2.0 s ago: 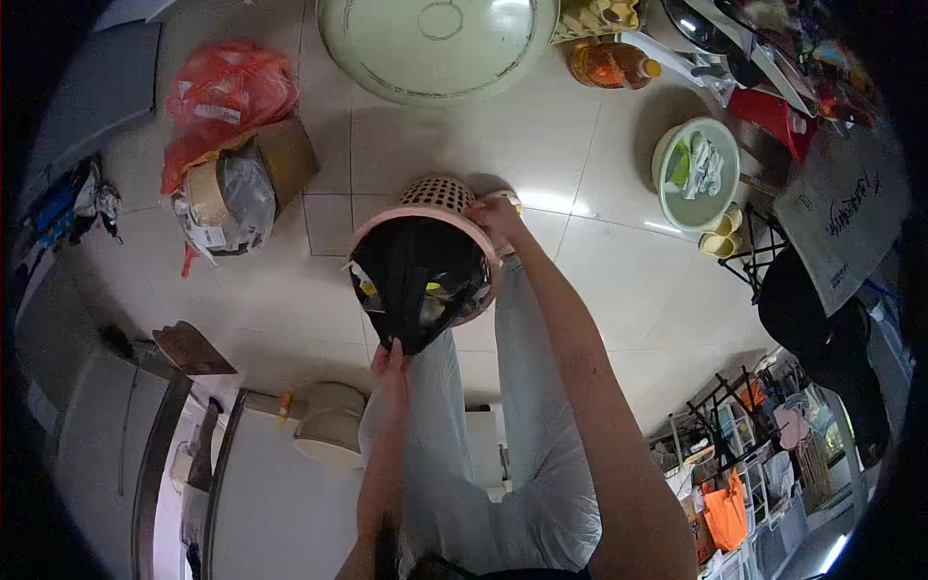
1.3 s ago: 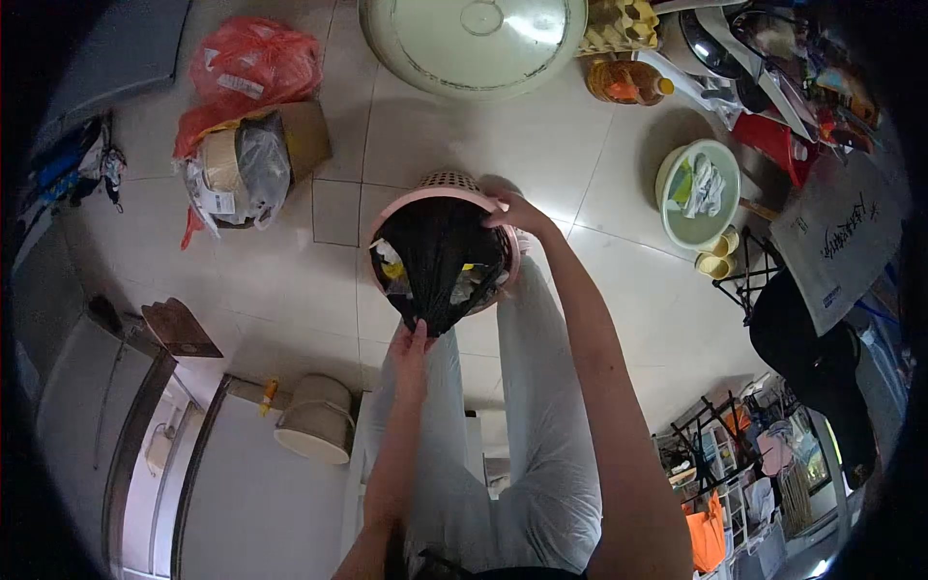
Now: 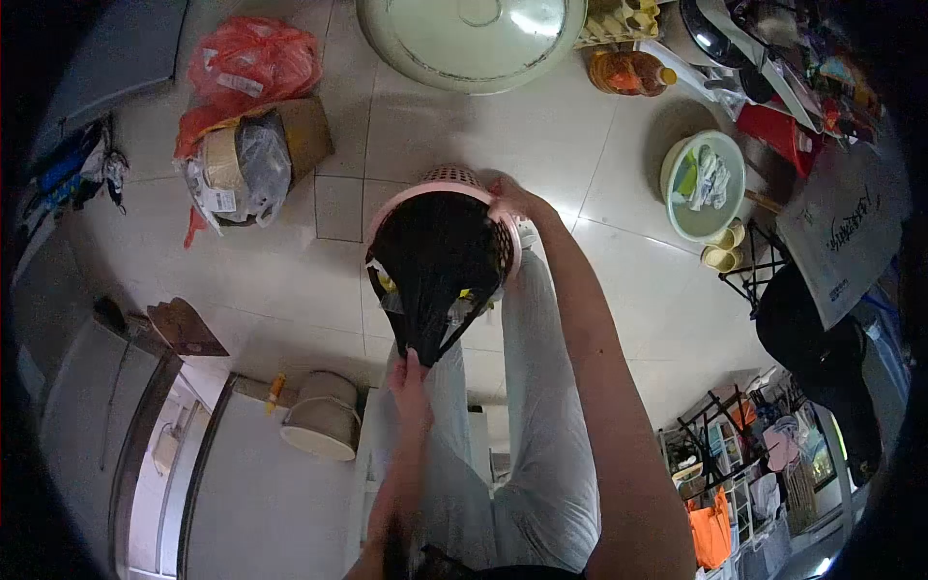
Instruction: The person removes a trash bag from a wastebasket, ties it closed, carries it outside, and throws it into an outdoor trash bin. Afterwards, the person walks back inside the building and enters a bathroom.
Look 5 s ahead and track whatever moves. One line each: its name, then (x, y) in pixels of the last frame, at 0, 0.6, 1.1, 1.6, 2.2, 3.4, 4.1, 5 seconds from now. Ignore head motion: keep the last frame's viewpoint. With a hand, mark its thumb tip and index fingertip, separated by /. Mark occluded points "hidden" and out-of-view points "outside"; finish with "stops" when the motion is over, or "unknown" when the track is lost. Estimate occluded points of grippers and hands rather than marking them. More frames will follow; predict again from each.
black trash bag: (434, 268) (428, 273) (420, 277) (418, 282) (420, 285) (405, 336) (241, 420) (265, 331)
pink plastic wastebasket: (444, 235) (443, 233) (439, 233) (441, 234) (432, 233) (394, 251) stops
left hand: (408, 353)/(415, 345) (399, 370)/(409, 369) (403, 363)/(413, 368) (384, 375)/(397, 377) (361, 384)/(365, 374) (464, 431)/(466, 439) (233, 522)/(245, 500) (225, 412)/(230, 400)
right hand: (491, 218)/(490, 189) (492, 223)/(491, 192) (495, 219)/(505, 208) (497, 213)/(501, 196) (504, 220)/(518, 213) (556, 295)/(556, 307) (517, 260)/(538, 239) (462, 227)/(461, 210)

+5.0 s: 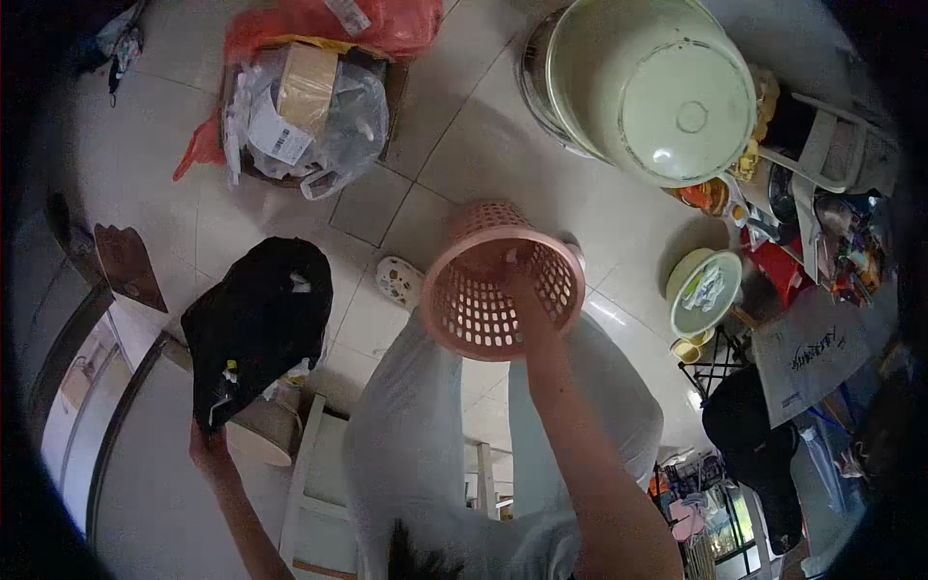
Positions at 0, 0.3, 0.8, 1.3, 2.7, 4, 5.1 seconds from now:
black trash bag: (258, 328) (260, 318) (170, 395) (116, 501) hidden hidden hidden
crumpled white tissue: (512, 257) (508, 276) (489, 362) hidden hidden hidden hidden
left hand: (191, 423)/(195, 406) (191, 407)/(193, 391) (160, 469)/(151, 443) (125, 520)/(106, 478) unknown
right hand: (504, 272)/(507, 254) (503, 266)/(507, 249) (481, 446)/(487, 400) unknown

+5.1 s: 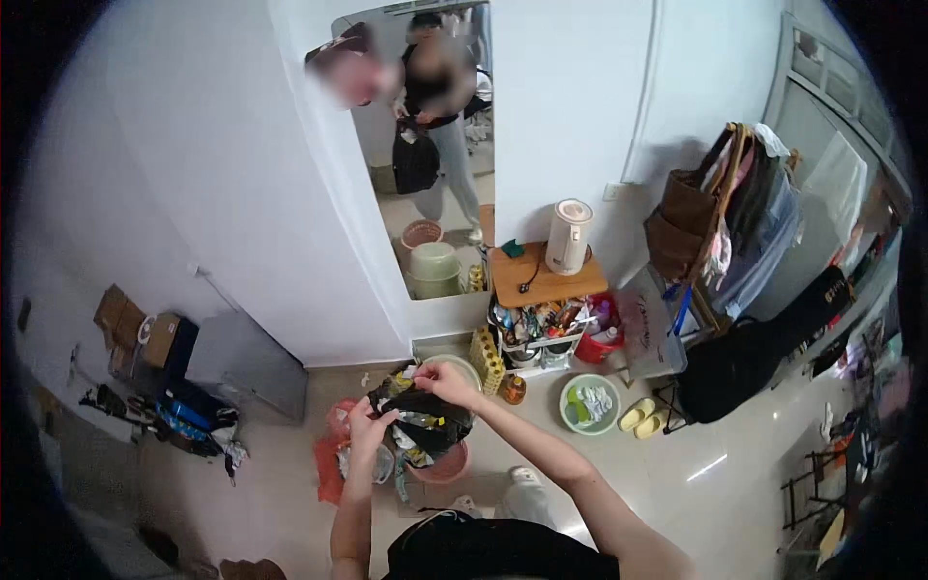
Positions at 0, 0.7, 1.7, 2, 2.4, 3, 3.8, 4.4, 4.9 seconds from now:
black trash bag: (423, 416) (370, 520) outside (145, 561) (109, 521) (80, 481) (70, 460) (60, 447) (60, 440)
left hand: (396, 409)/(388, 397) (318, 538)/(310, 539) unknown
right hand: (420, 382)/(420, 380) (320, 489)/(321, 489) (112, 523)/(109, 520) unknown

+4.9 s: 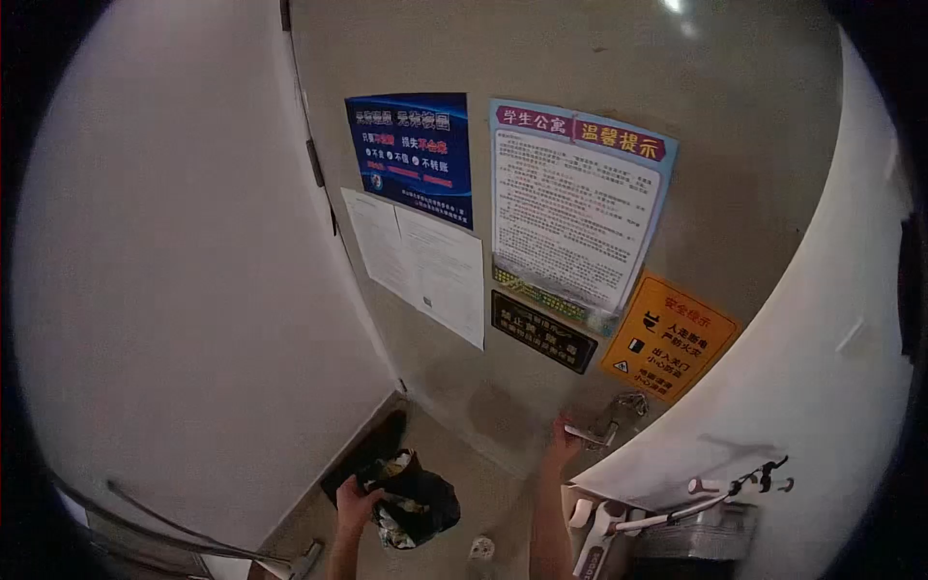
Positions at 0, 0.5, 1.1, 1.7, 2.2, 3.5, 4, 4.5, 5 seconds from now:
black trash bag: (412, 502) (432, 539) (398, 549) outside outside hidden (536, 272) (565, 236) (535, 225)
gray door with posted notices: (536, 239) (506, 257) (390, 240) (300, 288) (277, 306) (409, 218) stops
left hand: (383, 488)/(367, 486) (388, 530)/(374, 511) (361, 546)/(348, 532) outside/(332, 573) outside unknown
right hand: (567, 422)/(568, 420) (543, 481)/(533, 474) (559, 454)/(556, 447) (435, 527)/(427, 511) (348, 517)/(348, 501) unknown

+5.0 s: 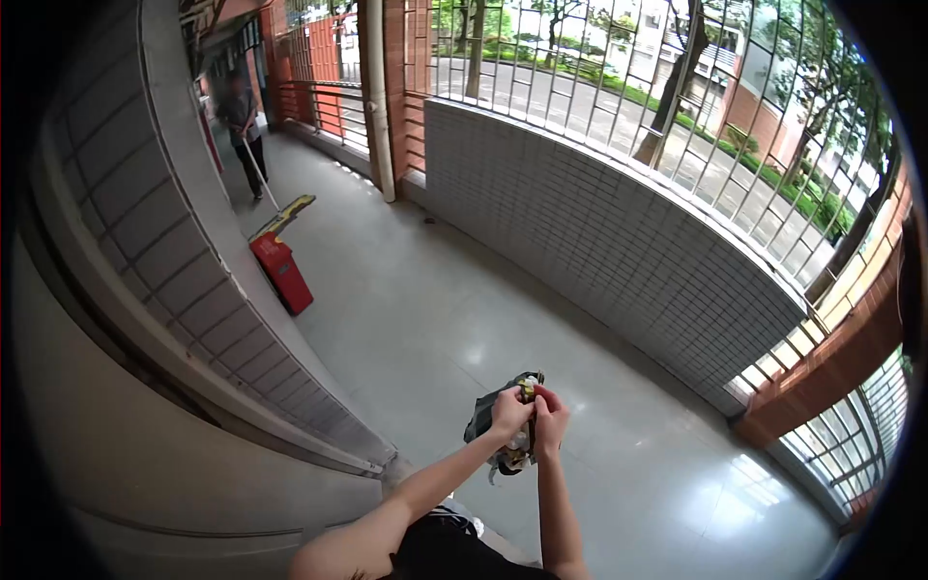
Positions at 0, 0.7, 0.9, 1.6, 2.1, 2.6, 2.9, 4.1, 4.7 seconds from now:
black trash bag: (505, 429) (435, 342) (447, 318) (446, 191) (408, 138) (363, 117) (346, 107) (279, 92) (256, 91)
left hand: (535, 400)/(528, 397) (464, 316)/(455, 319) (468, 285)/(463, 286) (448, 170)/(447, 170) (401, 123)/(402, 128) (361, 105)/(362, 111) (344, 98)/(345, 101) (271, 89)/(275, 90) (252, 87)/(256, 87)
right hand: (540, 397)/(536, 389) (472, 318)/(469, 312) (474, 286)/(473, 282) (452, 174)/(452, 174) (401, 128)/(402, 129) (359, 108)/(361, 110) (342, 101)/(344, 102) (275, 91)/(275, 92) (257, 89)/(257, 89)

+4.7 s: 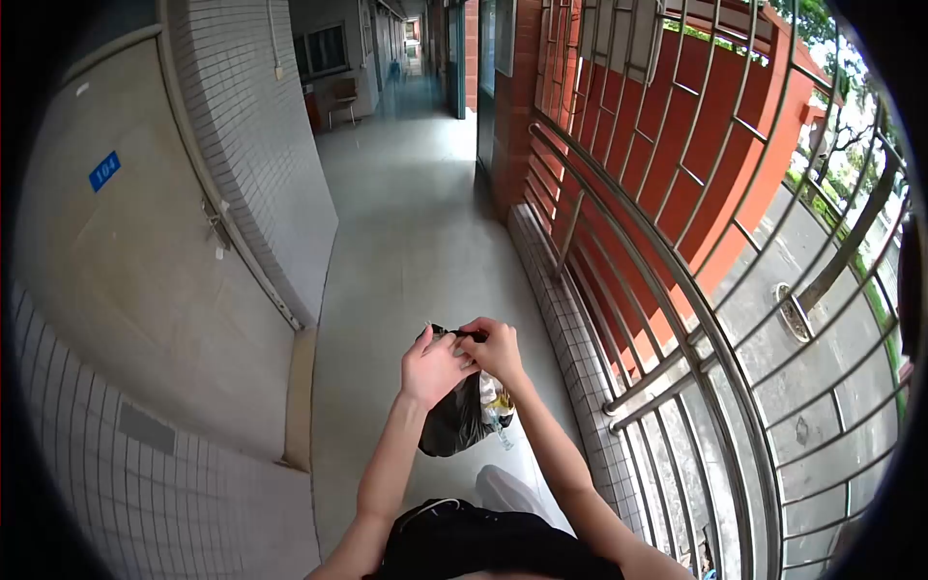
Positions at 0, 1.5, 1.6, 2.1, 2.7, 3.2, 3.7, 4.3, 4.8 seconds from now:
black trash bag: (461, 403) (429, 83) (429, 80) (443, 71) (467, 63) (494, 63) (513, 69) (530, 73) (533, 67)
left hand: (424, 329)/(471, 335) (421, 71)/(431, 75) (424, 69)/(433, 73) (440, 61)/(446, 65) (467, 57)/(471, 60) (470, 72)/(470, 75) (484, 81)/(485, 83) (496, 95)/(496, 95) (512, 83)/(512, 84)
right hand: (470, 340)/(469, 331) (430, 78)/(430, 78) (432, 75)/(432, 75) (446, 66)/(446, 66) (474, 59)/(474, 60) (498, 60)/(499, 61) (519, 65)/(519, 66) (534, 71)/(534, 71) (536, 65)/(536, 65)

